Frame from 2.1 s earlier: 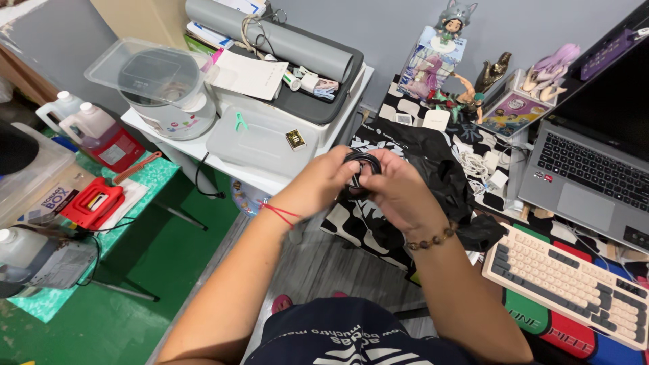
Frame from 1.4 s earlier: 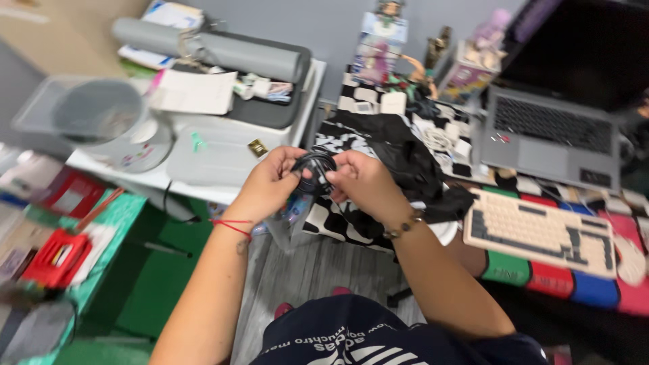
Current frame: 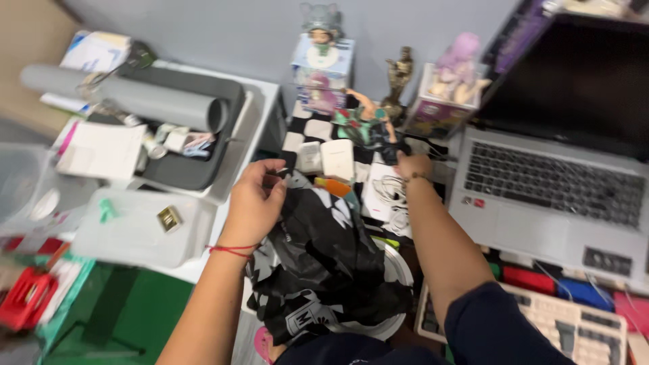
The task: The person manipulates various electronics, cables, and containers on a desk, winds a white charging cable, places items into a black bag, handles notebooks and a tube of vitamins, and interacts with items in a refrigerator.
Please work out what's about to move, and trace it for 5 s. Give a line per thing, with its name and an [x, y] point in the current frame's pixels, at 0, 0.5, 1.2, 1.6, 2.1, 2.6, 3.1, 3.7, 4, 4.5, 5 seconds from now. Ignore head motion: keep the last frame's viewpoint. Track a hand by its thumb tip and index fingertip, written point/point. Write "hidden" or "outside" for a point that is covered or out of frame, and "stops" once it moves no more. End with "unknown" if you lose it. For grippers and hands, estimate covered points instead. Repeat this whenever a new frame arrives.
white lined paper sheets: [103, 151] [103, 151] [103, 151] [137, 142] [150, 166] [162, 194] [176, 188] [130, 123] [92, 79] [88, 53] [107, 58]
gray rolled mat: [124, 98] [124, 98] [124, 98] [124, 98] [124, 98] [124, 98] [124, 98] [124, 98] [133, 94] [141, 113] [171, 116]
left hand: [284, 184]/[282, 166] [228, 187]/[222, 173] [137, 173]/[144, 177] [160, 157]/[166, 157] [158, 179]/[161, 174] [165, 201]/[174, 197] [140, 196]/[145, 184] [56, 120]/[60, 111] [76, 92]/[83, 70] [74, 125]/[87, 88] [72, 62]/[81, 64]
right hand: [399, 152]/[405, 168] [385, 154]/[396, 139] [280, 221]/[298, 218] [254, 210]/[264, 203] [214, 171]/[221, 175] [211, 186]/[211, 177] [219, 182]/[219, 176] [172, 122]/[176, 116] [140, 87]/[144, 86] [133, 65]/[139, 62] [141, 69]/[148, 69]

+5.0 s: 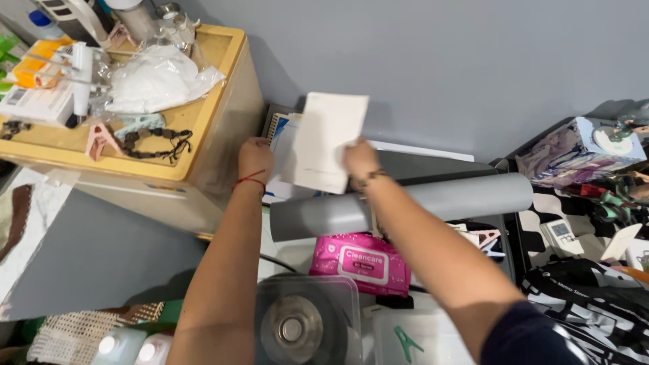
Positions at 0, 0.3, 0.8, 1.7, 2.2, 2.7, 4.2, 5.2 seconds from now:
white lined paper sheets: [327, 142] [305, 149] [304, 150] [323, 87] [387, 168] [460, 171] outside outside
stack of spiral notebooks: [285, 152] [285, 152] [295, 152] [321, 97] [395, 180] [466, 186] outside outside
left hand: [268, 143]/[269, 143] [291, 169]/[265, 157] [294, 164]/[262, 153] [307, 108]/[289, 74] [359, 145]/[360, 136] [415, 192]/[425, 191] outside outside
right hand: [348, 150]/[348, 148] [318, 168]/[324, 172] [314, 173]/[318, 176] [344, 112]/[344, 96] [424, 167]/[419, 154] [490, 181]/[465, 177] outside outside

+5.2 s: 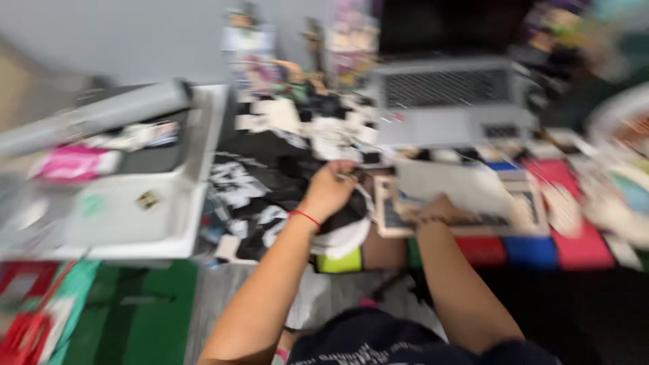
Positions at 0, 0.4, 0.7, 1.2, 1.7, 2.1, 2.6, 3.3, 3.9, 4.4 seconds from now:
white lined paper sheets: [451, 189] [440, 174] [440, 170] [440, 170] [440, 170] [440, 170] [440, 170] hidden hidden hidden
stack of spiral notebooks: [449, 197] [438, 181] [439, 178] [439, 178] [439, 178] [439, 178] [439, 178] hidden hidden hidden
white vitamin tube: [114, 141] [114, 141] [114, 141] [114, 141] [114, 141] [113, 140] [128, 153] outside outside outside
left hand: [354, 177]/[350, 165] [267, 163]/[263, 150] [213, 164]/[209, 153] [119, 176]/[123, 171] [100, 167]/[94, 154] [113, 168]/[96, 153] [88, 155]/[83, 148] outside outside outside
right hand: [434, 186]/[448, 187] [415, 174]/[418, 177] [364, 140]/[364, 145] [170, 147]/[169, 144] [142, 146]/[144, 141] [128, 151]/[123, 133] [128, 142]/[139, 140] outside outside outside

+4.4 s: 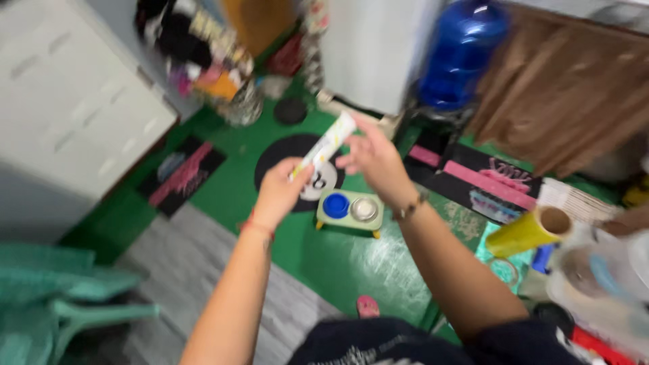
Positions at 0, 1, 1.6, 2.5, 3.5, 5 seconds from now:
white vitamin tube: [322, 148] outside outside outside outside [351, 20]
white refrigerator door: [370, 51] [370, 51] outside outside [405, 4] outside
left hand: [311, 169]/[312, 167] outside outside outside outside [354, 52]/[365, 60]
right hand: [352, 154]/[353, 121] outside outside outside outside [345, 8]/outside

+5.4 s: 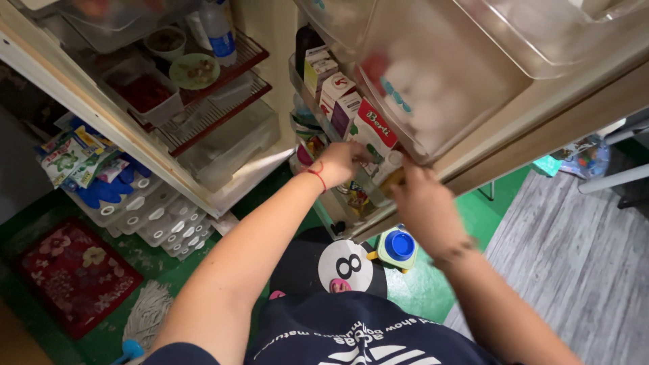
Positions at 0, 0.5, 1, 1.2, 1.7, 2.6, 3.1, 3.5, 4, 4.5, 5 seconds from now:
white refrigerator door: [436, 101] [464, 119] [279, 76] [171, 14] [157, 3] hidden hidden hidden hidden hidden hidden
left hand: [354, 164]/[368, 158] [299, 12]/outside unknown
right hand: [397, 185]/[405, 170] [590, 148]/outside [332, 184]/[369, 87] [147, 217]/[21, 134] [295, 246]/[274, 205] outside outside outside outside outside outside

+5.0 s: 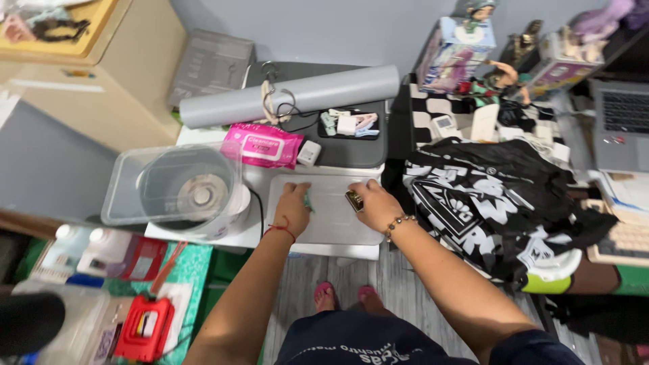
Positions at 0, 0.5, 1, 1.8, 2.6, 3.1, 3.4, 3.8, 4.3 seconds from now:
small black and gold matchbox: [354, 200] [300, 191] outside outside hidden hidden hidden hidden hidden
left hand: [306, 207]/[307, 183] [255, 247]/[252, 227] outside outside unknown
right hand: [361, 214]/[350, 187] [306, 187]/[294, 177] outside outside outside unknown

